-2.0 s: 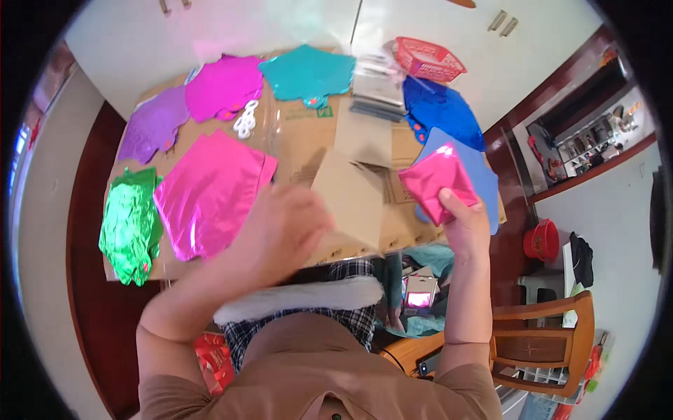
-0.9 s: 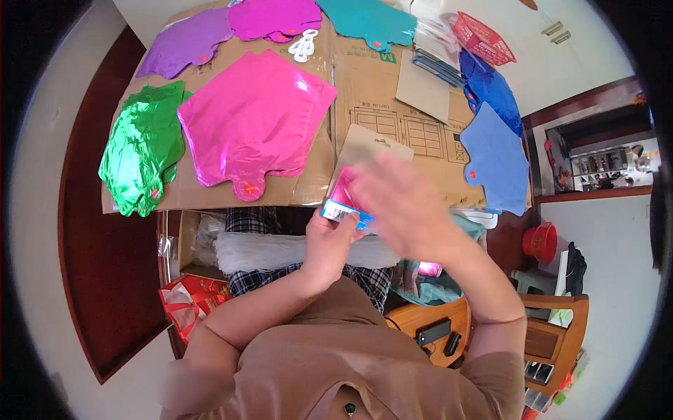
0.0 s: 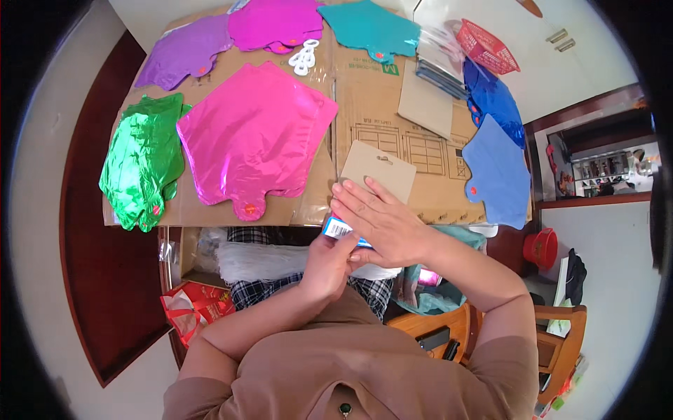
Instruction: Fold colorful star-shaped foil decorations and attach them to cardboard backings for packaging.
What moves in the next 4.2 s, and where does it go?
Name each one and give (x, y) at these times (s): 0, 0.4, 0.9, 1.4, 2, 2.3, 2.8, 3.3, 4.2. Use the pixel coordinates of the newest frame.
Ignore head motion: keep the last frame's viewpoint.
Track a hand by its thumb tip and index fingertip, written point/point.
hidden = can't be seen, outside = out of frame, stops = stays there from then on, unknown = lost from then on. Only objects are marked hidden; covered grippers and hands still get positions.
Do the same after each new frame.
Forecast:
folded pink foil balloon: (353, 216) (356, 219) (368, 218) (363, 228) (361, 220) (347, 218) (365, 218) (360, 214) (349, 202)
cardboard backing card with blue barcode strip: (373, 184) (371, 184) (372, 198) (370, 203) (365, 199) (377, 192) (372, 203) (373, 200) (375, 190)
left hand: (356, 231)/(360, 224) (356, 231)/(365, 226) (356, 235)/(363, 231) (348, 240)/(357, 238) (351, 234)/(357, 229) (356, 233)/(365, 223) (358, 232)/(365, 222) (358, 234)/(362, 223) (356, 244)/(360, 228)
right hand: (354, 256)/(338, 201) (361, 228)/(340, 193) (310, 75)/(313, 74) (383, 217)/(373, 214) (379, 215)/(371, 180) (362, 243)/(348, 200) (391, 222)/(377, 175) (383, 245)/(377, 220) (359, 254)/(339, 209)

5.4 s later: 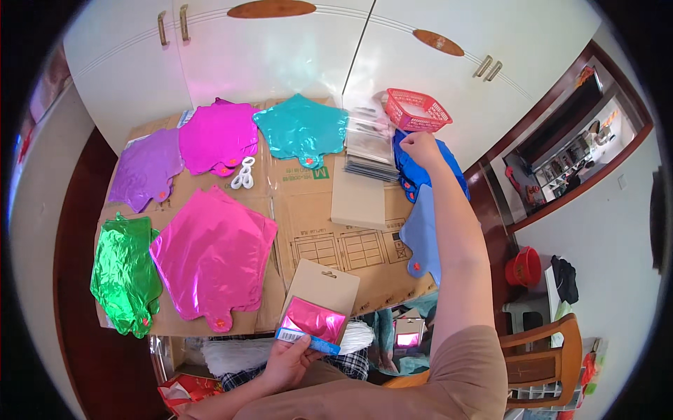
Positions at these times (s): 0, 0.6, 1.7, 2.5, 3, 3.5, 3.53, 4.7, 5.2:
folded pink foil balloon: (313, 319) (315, 318) (303, 338) (305, 344) (335, 322) (344, 320) (338, 318) (308, 329) (308, 332)
cardboard backing card with blue barcode strip: (318, 304) (319, 303) (306, 325) (307, 329) (342, 305) (349, 301) (343, 300) (315, 305) (311, 309)
clear plastic packaging bag: hidden (372, 128) (351, 215) hidden hidden hidden hidden (349, 124) (295, 232)
left hand: (306, 336)/(312, 325) (307, 335)/(313, 326) (297, 355)/(303, 347) (297, 361)/(303, 353) (328, 337)/(333, 331) (336, 338)/(342, 338) (331, 335)/(337, 337) (299, 342)/(303, 344) (302, 350)/(310, 352)
right hand: (403, 144)/(403, 143) (380, 151)/(386, 150) (390, 198)/(389, 206) (341, 374)/(336, 358) (341, 326)/(336, 318) (350, 326)/(346, 322) (345, 326)/(342, 321) (369, 146)/(366, 147) (345, 264)/(346, 254)

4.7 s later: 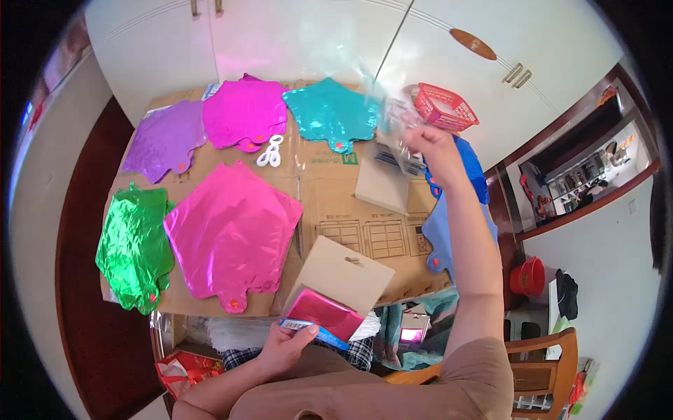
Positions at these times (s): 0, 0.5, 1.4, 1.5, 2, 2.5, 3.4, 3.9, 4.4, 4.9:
folded pink foil balloon: (324, 316) (324, 319) (364, 311) (393, 304) (402, 316) (418, 314) (372, 317) (345, 365) (347, 342) (341, 327)
cardboard backing card with blue barcode strip: (334, 292) (331, 296) (371, 289) (398, 281) (406, 294) (426, 289) (365, 306) (332, 354) (336, 329) (338, 314)
clear plastic packaging bag: (389, 113) (325, 216) (328, 228) (328, 228) (289, 200) (347, 159) (304, 301) (315, 289) (318, 264) (323, 263)
left hand: (314, 328)/(318, 331) (316, 337)/(324, 340) (339, 337)/(342, 325) (316, 301)/(322, 280) (305, 182)/(301, 171) (307, 161)/(312, 146) (291, 307)/(294, 297) (303, 301)/(303, 287) (304, 294)/(308, 287) (303, 310)/(310, 303)
right hand: (406, 138)/(402, 139) (371, 253)/(372, 243) (363, 318)/(363, 306) (390, 314)/(392, 300) (401, 326)/(401, 310) (419, 322)/(420, 307) (376, 327)/(371, 313) (355, 371)/(339, 358) (354, 349)/(344, 338) (344, 335)/(341, 325)

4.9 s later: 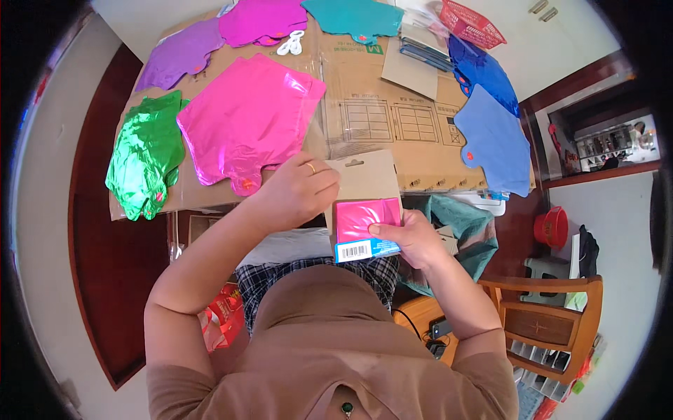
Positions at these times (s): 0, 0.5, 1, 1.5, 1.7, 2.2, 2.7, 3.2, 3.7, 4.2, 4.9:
folded pink foil balloon: (367, 219) (361, 226) (357, 245) (355, 242) (353, 242) (361, 221) (369, 211) (379, 201) (375, 200) (376, 197) (363, 193)
cardboard backing card with blue barcode strip: (364, 203) (353, 207) (347, 224) (345, 221) (343, 221) (354, 207) (364, 198) (372, 187) (370, 186) (362, 181) (361, 180)
clear plastic packaging bag: (347, 136) (333, 140) (327, 160) (328, 170) (325, 170) (346, 163) (359, 160) (370, 152) (372, 154) (360, 149) (361, 150)
left hand: (324, 196)/(332, 185) (288, 195)/(273, 174) (329, 202)/(340, 187) (336, 237)/(346, 204) (336, 240)/(344, 202) (308, 227)/(300, 190) (330, 205)/(338, 185) (342, 185)/(346, 175) (344, 193)/(348, 183) (359, 196)/(366, 184) (344, 200)/(350, 199)
right hand: (371, 227)/(367, 218) (366, 235)/(360, 226) (362, 253)/(356, 240) (360, 251)/(356, 226) (357, 249)/(354, 228) (365, 230)/(363, 210) (373, 221)/(371, 202) (379, 210)/(388, 186) (376, 209)/(387, 187) (365, 207)/(366, 195) (366, 203)/(366, 199)

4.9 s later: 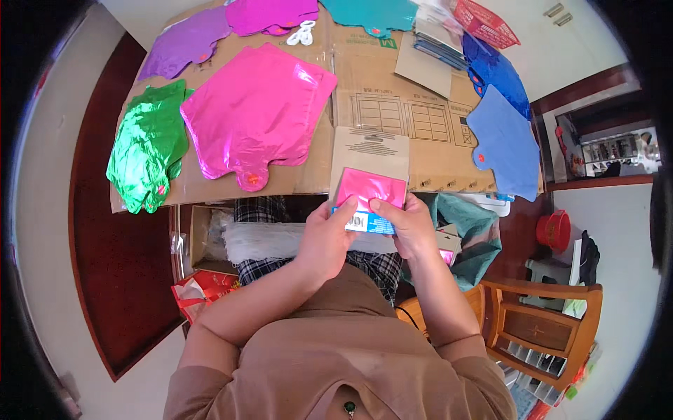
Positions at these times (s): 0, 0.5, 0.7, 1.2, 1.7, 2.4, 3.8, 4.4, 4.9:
folded pink foil balloon: (371, 191) (370, 187) (371, 182) (371, 181) (356, 167) (355, 169) (368, 176) (362, 173) (360, 174)
cardboard backing card with blue barcode strip: (370, 177) (370, 172) (368, 168) (368, 167) (351, 156) (350, 157) (369, 162) (361, 161) (356, 161)
clear plastic packaging bag: (371, 147) (371, 144) (366, 146) (366, 147) (348, 141) (348, 143) (369, 152) (361, 154) (356, 157)
left hand: (352, 198)/(357, 197) (338, 189)/(358, 192) (327, 193)/(361, 194) (359, 201)/(367, 194) (348, 200)/(357, 189) (331, 195)/(349, 195) (331, 197)/(341, 200) (339, 206)/(344, 203) (345, 207)/(347, 209)
right hand: (374, 202)/(374, 197) (384, 233)/(378, 205) (392, 217)/(386, 197) (389, 219)/(383, 197) (377, 208)/(365, 179) (384, 201)/(382, 175) (388, 204)/(382, 207) (391, 203)/(383, 207) (390, 199)/(383, 198)

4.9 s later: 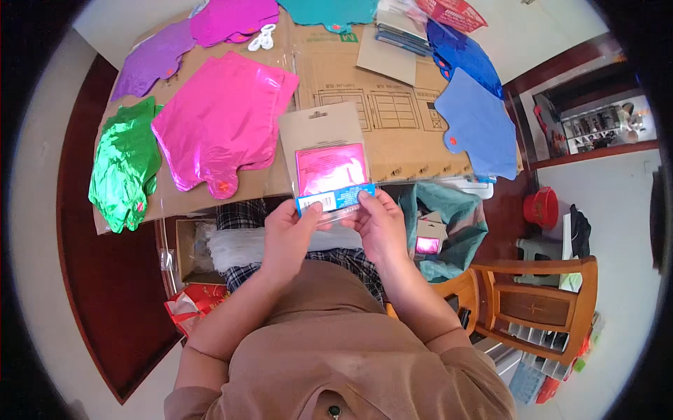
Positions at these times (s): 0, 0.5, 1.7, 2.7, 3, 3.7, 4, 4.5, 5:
folded pink foil balloon: (331, 170) (337, 161) (342, 163) (344, 155) (351, 149) (340, 133) stops
cardboard backing card with blue barcode strip: (327, 157) (327, 148) (334, 151) (338, 146) (343, 138) (331, 124) stops
clear plastic packaging bag: (326, 153) (326, 146) (333, 149) (338, 146) (343, 140) (331, 127) stops
thin translucent straw: hidden hidden hidden hidden hidden hidden (449, 24) (440, 26) (434, 20)
left hand: (319, 204)/(322, 206) (342, 199)/(347, 179) (326, 195)/(334, 163) (310, 102)/(301, 86) (301, 105)/(306, 106) (333, 174)/(337, 159) (333, 172)/(333, 165) (331, 176)/(330, 167) (331, 181)/(330, 171)
right hand: (365, 191)/(358, 192) (367, 187)/(357, 190) (368, 191)/(360, 190) (381, 184)/(383, 186) (386, 174)/(389, 182) (373, 172)/(370, 179) (454, 95)/(457, 100) (454, 37)/(455, 36) (447, 38)/(446, 35)

